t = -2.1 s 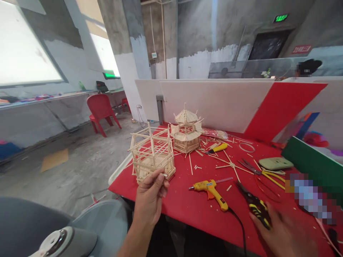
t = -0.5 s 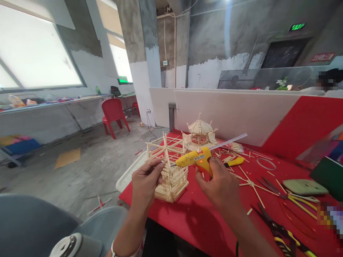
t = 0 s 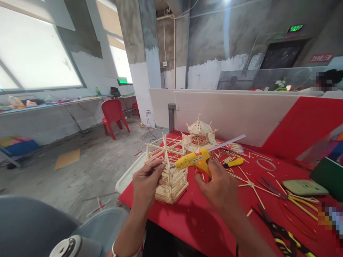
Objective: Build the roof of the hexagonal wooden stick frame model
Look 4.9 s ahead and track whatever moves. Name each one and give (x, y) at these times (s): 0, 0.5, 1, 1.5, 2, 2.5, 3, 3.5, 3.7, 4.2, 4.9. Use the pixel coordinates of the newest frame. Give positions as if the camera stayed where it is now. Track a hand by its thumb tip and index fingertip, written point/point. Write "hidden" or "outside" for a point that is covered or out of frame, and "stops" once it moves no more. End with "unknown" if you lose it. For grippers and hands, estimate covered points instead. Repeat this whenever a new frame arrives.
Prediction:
yellow hot glue gun: (198, 159) (198, 161) (198, 159) (198, 159) (198, 160) (200, 161) (199, 161) (220, 198) (228, 199) stops
left hand: (167, 165)/(163, 161) (168, 164)/(164, 161) (167, 165)/(164, 162) (167, 164)/(164, 162) (167, 165)/(165, 162) (167, 165)/(165, 162) (168, 165)/(166, 162) (167, 166)/(167, 161) (166, 165)/(166, 161) (168, 165)/(167, 158) (169, 166)/(168, 155)
right hand: (200, 170)/(204, 161) (201, 171)/(204, 161) (201, 170)/(204, 163) (202, 170)/(204, 162) (202, 170)/(204, 162) (203, 172)/(205, 163) (201, 170)/(203, 163) (219, 202)/(226, 201) (217, 186)/(214, 184) (175, 161)/(168, 158) (172, 164)/(166, 162)

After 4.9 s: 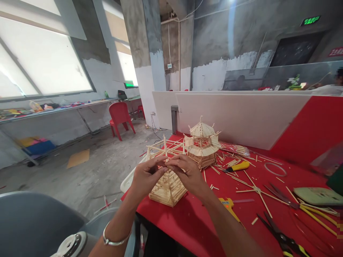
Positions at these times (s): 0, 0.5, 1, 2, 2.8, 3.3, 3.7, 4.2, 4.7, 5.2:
left hand: (167, 168)/(167, 158) (167, 170)/(167, 160) (166, 169)/(166, 160) (166, 168)/(166, 167) (168, 169)/(168, 172) stops

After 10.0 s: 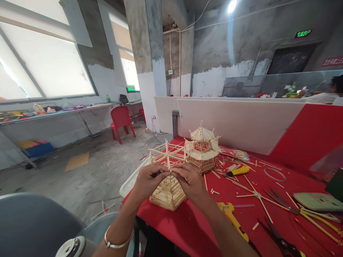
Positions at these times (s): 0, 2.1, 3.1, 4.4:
right hand: (173, 174)/(168, 171) (179, 217)/(180, 196) (185, 209)/(188, 188) (220, 186)/(223, 192)

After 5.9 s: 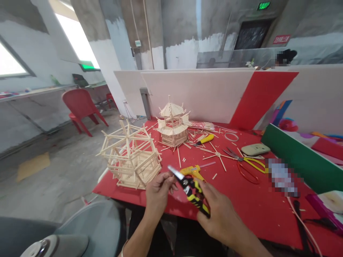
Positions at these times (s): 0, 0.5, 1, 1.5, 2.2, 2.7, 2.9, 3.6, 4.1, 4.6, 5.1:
black and yellow snips: (193, 190) (193, 190) (206, 180) (193, 189) (189, 189) (188, 189) (189, 192) (205, 189) (221, 186) stops
short wooden stick piece: (174, 177) (173, 177) (171, 173) (167, 173) (164, 173) (167, 172) (165, 172) (168, 180) (141, 187) (119, 178) (126, 154)
left hand: (174, 177)/(175, 182) (173, 177)/(174, 182) (172, 174)/(171, 174) (167, 173)/(164, 174) (165, 172)/(161, 179) (167, 172)/(163, 179) (167, 172)/(163, 180) (165, 179)/(163, 181) (140, 191)/(144, 190) (122, 179)/(126, 181) (123, 156)/(126, 157)
right hand: (204, 207)/(199, 178) (206, 207)/(199, 175) (207, 198)/(202, 171) (199, 207)/(193, 179) (193, 204)/(192, 177) (193, 202)/(195, 178) (195, 205)/(194, 178) unknown

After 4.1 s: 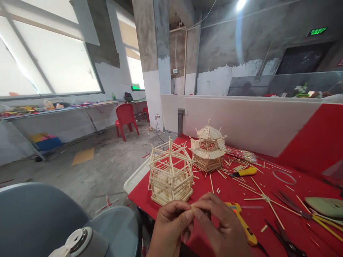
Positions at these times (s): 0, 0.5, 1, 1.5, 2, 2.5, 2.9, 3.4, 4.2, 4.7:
yellow hot glue gun: (236, 213) (236, 213) (236, 213) (234, 209) (226, 175) (203, 163) (202, 162) (201, 162) (203, 164) (227, 193)
short wooden stick piece: (192, 208) (174, 191) (176, 168) (170, 163) (168, 161) (170, 164) (171, 165) (171, 166) (173, 167) (173, 169)
left hand: (194, 212)/(193, 212) (175, 193)/(178, 196) (173, 169)/(173, 170) (172, 165)/(167, 161) (170, 162)/(167, 160) (172, 164)/(170, 168) (173, 165)/(171, 168) (173, 166)/(172, 169) (174, 166)/(172, 170) (174, 169)/(172, 170)
right hand: (196, 211)/(192, 213) (179, 190)/(173, 189) (184, 176)/(177, 169) (245, 224)/(242, 217) (228, 192)/(227, 182) (204, 175)/(211, 165) (207, 175)/(209, 163) (208, 175)/(209, 163) (206, 176)/(210, 167) (225, 206)/(230, 203)

